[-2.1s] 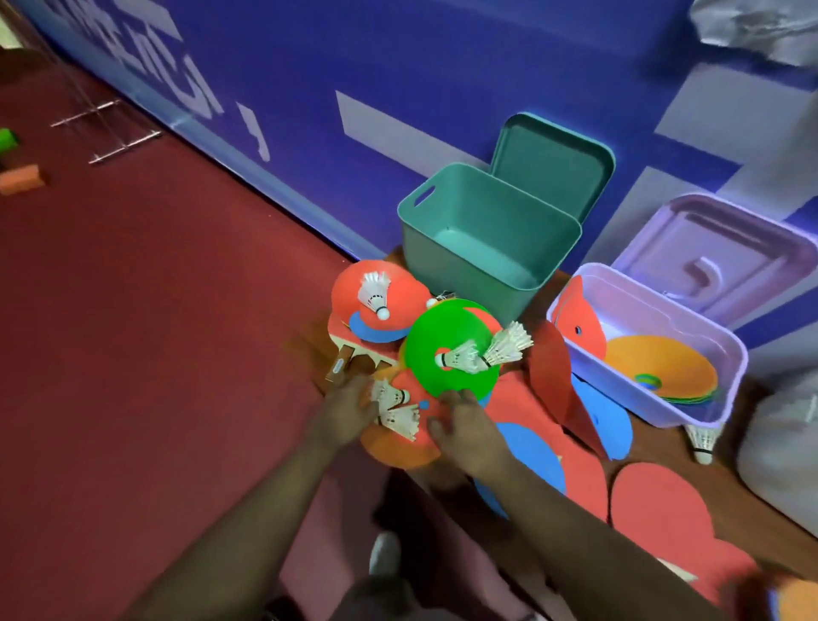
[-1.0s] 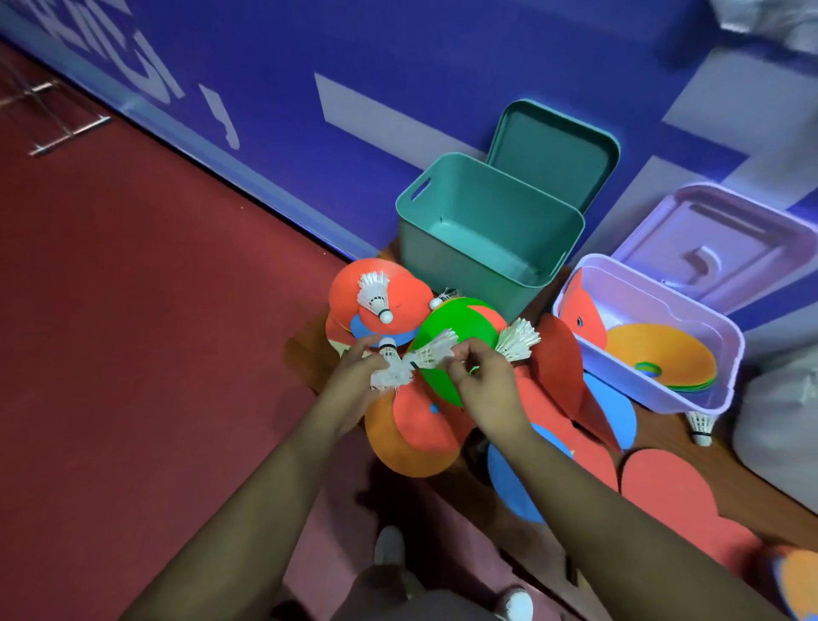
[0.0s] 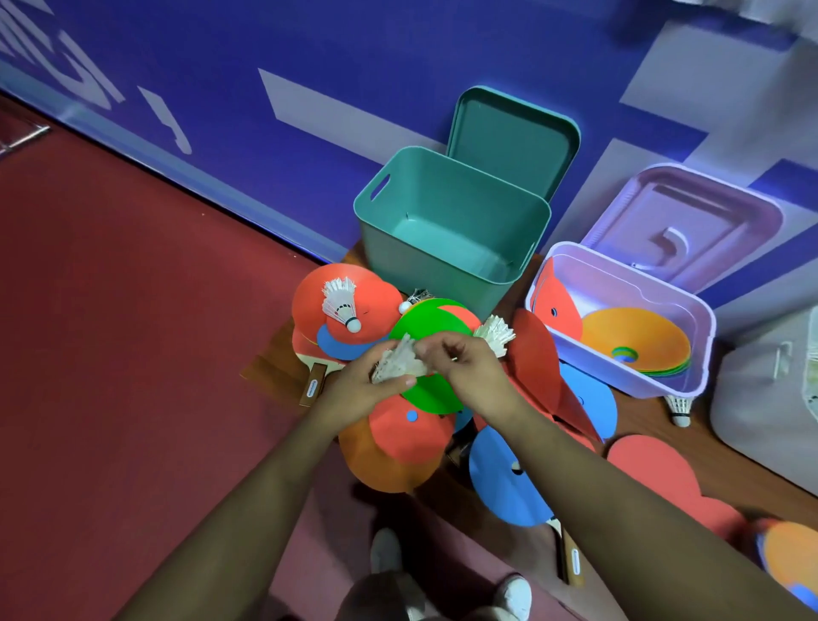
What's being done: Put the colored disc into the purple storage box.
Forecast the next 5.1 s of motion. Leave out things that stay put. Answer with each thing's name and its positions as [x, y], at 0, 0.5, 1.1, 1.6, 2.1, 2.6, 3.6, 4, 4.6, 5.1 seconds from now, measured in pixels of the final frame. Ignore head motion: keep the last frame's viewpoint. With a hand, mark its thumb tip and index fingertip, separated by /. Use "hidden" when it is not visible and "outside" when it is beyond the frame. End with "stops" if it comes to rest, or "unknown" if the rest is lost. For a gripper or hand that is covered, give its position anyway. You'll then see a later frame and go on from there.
stack of white shuttlecocks: [399, 362] [372, 357] [412, 352] [407, 354] [402, 352] [413, 349] [419, 344] [467, 343] [701, 331] outside
white shuttlecock: hidden [439, 362] [437, 342] hidden hidden hidden hidden hidden hidden hidden
white shuttlecock: [493, 335] [493, 335] [493, 335] [481, 344] [463, 329] [427, 339] hidden hidden hidden hidden
left hand: [416, 380]/[407, 344] [384, 373]/[376, 345] [424, 377]/[415, 338] [418, 374]/[407, 340] [418, 375]/[405, 340] [422, 382]/[413, 338] [425, 372]/[413, 334] [464, 372]/[467, 327] [672, 363]/[675, 296] outside
right hand: [421, 348]/[417, 357] [447, 366]/[453, 372] [442, 352]/[448, 361] [484, 359]/[493, 343] [477, 337]/[479, 336] [444, 349]/[438, 347] [504, 342]/[496, 329] [515, 335]/[515, 304] [779, 341]/[776, 359] outside

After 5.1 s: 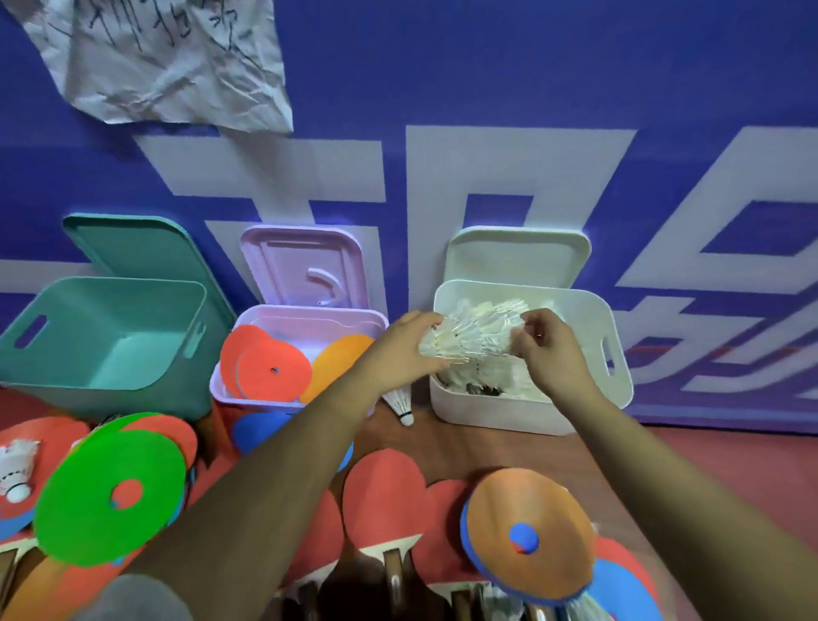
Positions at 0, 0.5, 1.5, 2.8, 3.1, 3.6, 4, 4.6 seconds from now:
stack of white shuttlecocks: [473, 333] [492, 341] [492, 345] [492, 345] [492, 345] [492, 345] [492, 345] hidden
blue cone disc: [259, 429] [259, 429] [259, 429] [227, 484] [240, 500] [308, 463] [270, 460] [160, 538]
red cone disc: [208, 434] [208, 434] [208, 434] [208, 434] [208, 434] [206, 443] [195, 496] [143, 553]
left hand: [448, 364]/[445, 323] [455, 332]/[480, 317] [315, 408]/[323, 404] [202, 482]/[230, 491] [178, 493]/[201, 488] [209, 463]/[217, 467] [184, 500]/[199, 500] [116, 568]/[119, 542]
right hand: [517, 330]/[516, 323] [516, 343]/[520, 339] [387, 395]/[384, 389] [229, 532]/[252, 523] [286, 488]/[298, 479] [338, 465]/[338, 456] [304, 467]/[301, 455] [196, 542]/[200, 507]

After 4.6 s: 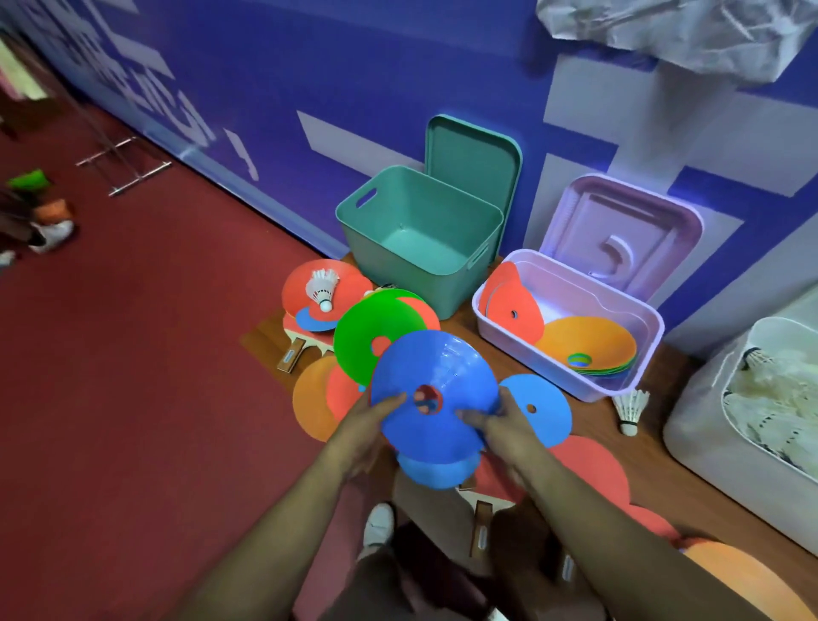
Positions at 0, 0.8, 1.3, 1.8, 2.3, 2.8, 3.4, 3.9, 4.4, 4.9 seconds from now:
blue cone disc: [433, 396] [523, 269] [583, 308] [577, 334] stops
red cone disc: [428, 399] [502, 282] [563, 310] [621, 336] [627, 350] stops
flat blue disc: [534, 410] [534, 410] [534, 410] [534, 410] [533, 407] [532, 413] [451, 426] [444, 441] [472, 423] [448, 337]
flat blue disc: [437, 466] [437, 466] [437, 466] [437, 466] [437, 466] [437, 466] [437, 466] [443, 452] [472, 427] [448, 341]
left hand: [410, 398]/[409, 381] [503, 240]/[514, 240] [536, 313]/[532, 294] [543, 308]/[542, 307] [497, 392]/[500, 389] [517, 398]/[512, 397] [433, 416]/[425, 415] [408, 434]/[405, 415] [437, 409]/[449, 394] [392, 317]/[387, 316]
right hand: [460, 416]/[469, 392] [536, 305]/[542, 309] [616, 327]/[631, 306] [612, 336]/[628, 327] [554, 423]/[560, 431] [559, 421]/[559, 423] [494, 437]/[499, 437] [476, 450]/[479, 446] [496, 428]/[503, 424] [464, 343]/[470, 325]

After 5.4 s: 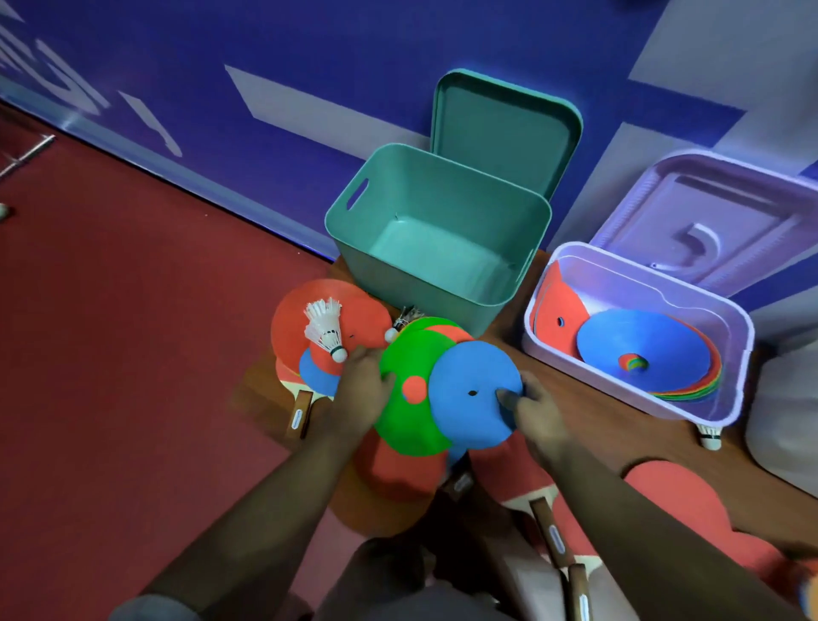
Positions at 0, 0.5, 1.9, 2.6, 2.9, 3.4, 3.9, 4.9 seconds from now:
flat blue disc: [474, 393] [483, 388] [600, 350] [600, 350] [598, 346] [594, 341] [580, 346] [546, 293]
green cone disc: [414, 389] [415, 380] [426, 343] [466, 362] [582, 336] [687, 343] [649, 358] [629, 353]
flat red disc: [451, 334] hidden [463, 369] [461, 359] stops
left hand: [388, 377]/[384, 357] [393, 356]/[391, 355] [396, 345]/[397, 326] [434, 367]/[432, 343] [554, 303]/[552, 306] [575, 337]/[560, 311] [589, 354]/[549, 317] [596, 321]/[594, 306]
right hand: [499, 398]/[497, 381] [510, 391]/[507, 372] [468, 378]/[492, 357] [519, 378]/[515, 346] [658, 360]/[668, 327] [747, 348]/[762, 339] [704, 368]/[721, 359] [703, 366]/[719, 336]

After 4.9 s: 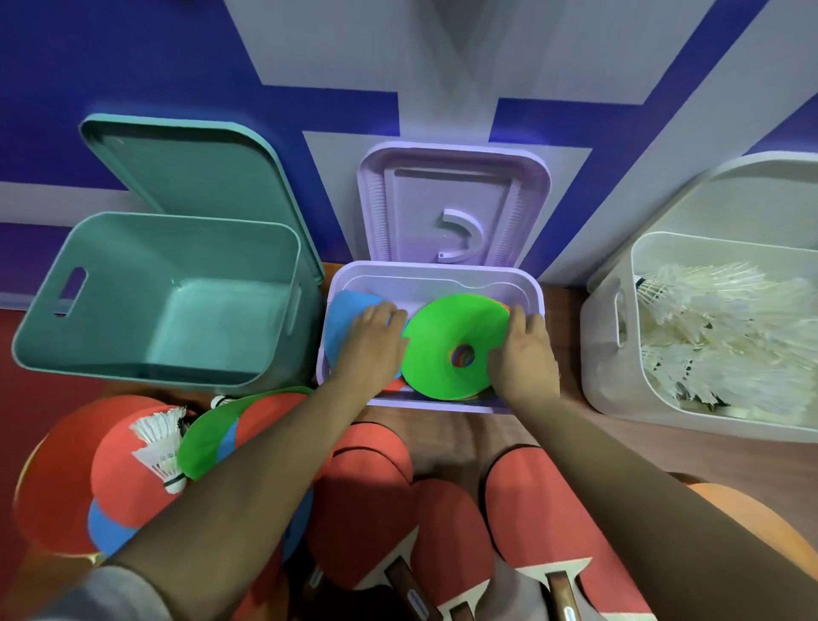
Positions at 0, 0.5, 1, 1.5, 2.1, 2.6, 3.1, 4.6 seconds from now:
flat blue disc: [349, 320] [358, 332] [363, 343] stops
flat red disc: outside outside outside [199, 589] [230, 561] [262, 564] [296, 567] [326, 534]
flat red disc: [268, 415] [268, 415] [268, 415] [268, 415] [268, 415] [304, 441] [323, 444] [349, 511]
flat blue disc: [298, 522] [298, 522] [298, 522] [277, 518] [310, 498] [339, 478] [367, 481] [345, 437]
left hand: [399, 338]/[399, 319] [380, 360]/[384, 347] outside [209, 600]/[187, 578] [240, 559]/[231, 532] [240, 530]/[236, 545] [274, 529]/[271, 518] [290, 484]/[303, 470]
right hand: [504, 350]/[513, 311] [478, 364]/[487, 354] [333, 546]/[344, 516] [239, 562]/[258, 535] [251, 535]/[299, 516] [301, 520]/[307, 497] [317, 525]/[336, 487] [338, 485]/[354, 451]

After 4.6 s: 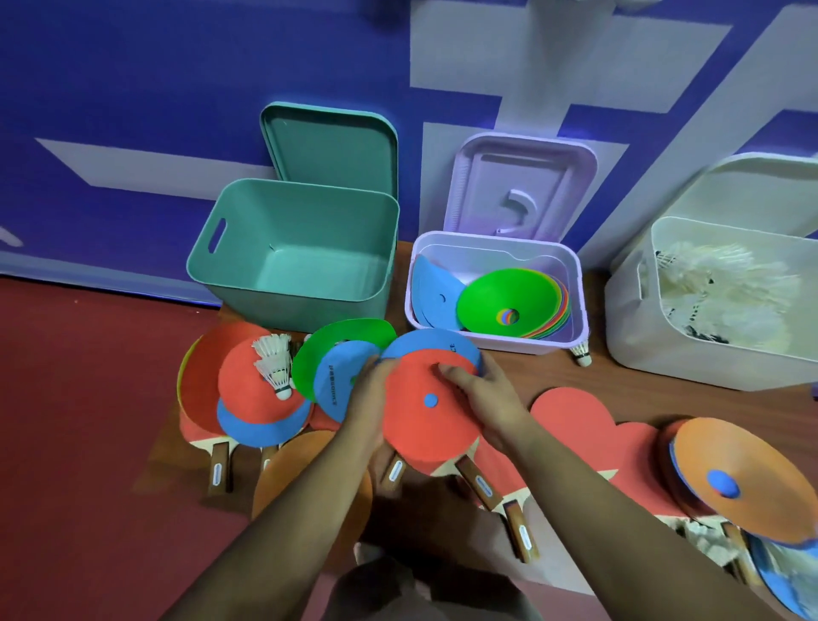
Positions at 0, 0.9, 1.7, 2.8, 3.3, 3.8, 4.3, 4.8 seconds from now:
green cone disc: [509, 305] [510, 302] [515, 307] [527, 298] stops
flat red disc: [431, 403] [451, 287] [447, 294] stops
flat blue disc: [435, 348] [451, 245] [460, 267] [451, 267] stops
flat blue disc with lettering: [345, 379] [345, 379] [345, 379] [345, 379] [359, 382] [364, 386] [366, 392] [393, 363]
left hand: [406, 365]/[409, 363] [432, 278]/[428, 241] [427, 303]/[431, 288] [330, 436]/[322, 430] [308, 386]/[290, 366] [303, 368]/[307, 359] [275, 358]/[279, 347] [310, 361]/[322, 349]
right hand: [441, 368]/[447, 352] [519, 305]/[517, 302] [528, 316]/[527, 319] [418, 415]/[424, 406] [368, 365]/[388, 349] [365, 372]/[386, 357] [374, 370]/[385, 378] [422, 365]/[426, 372]

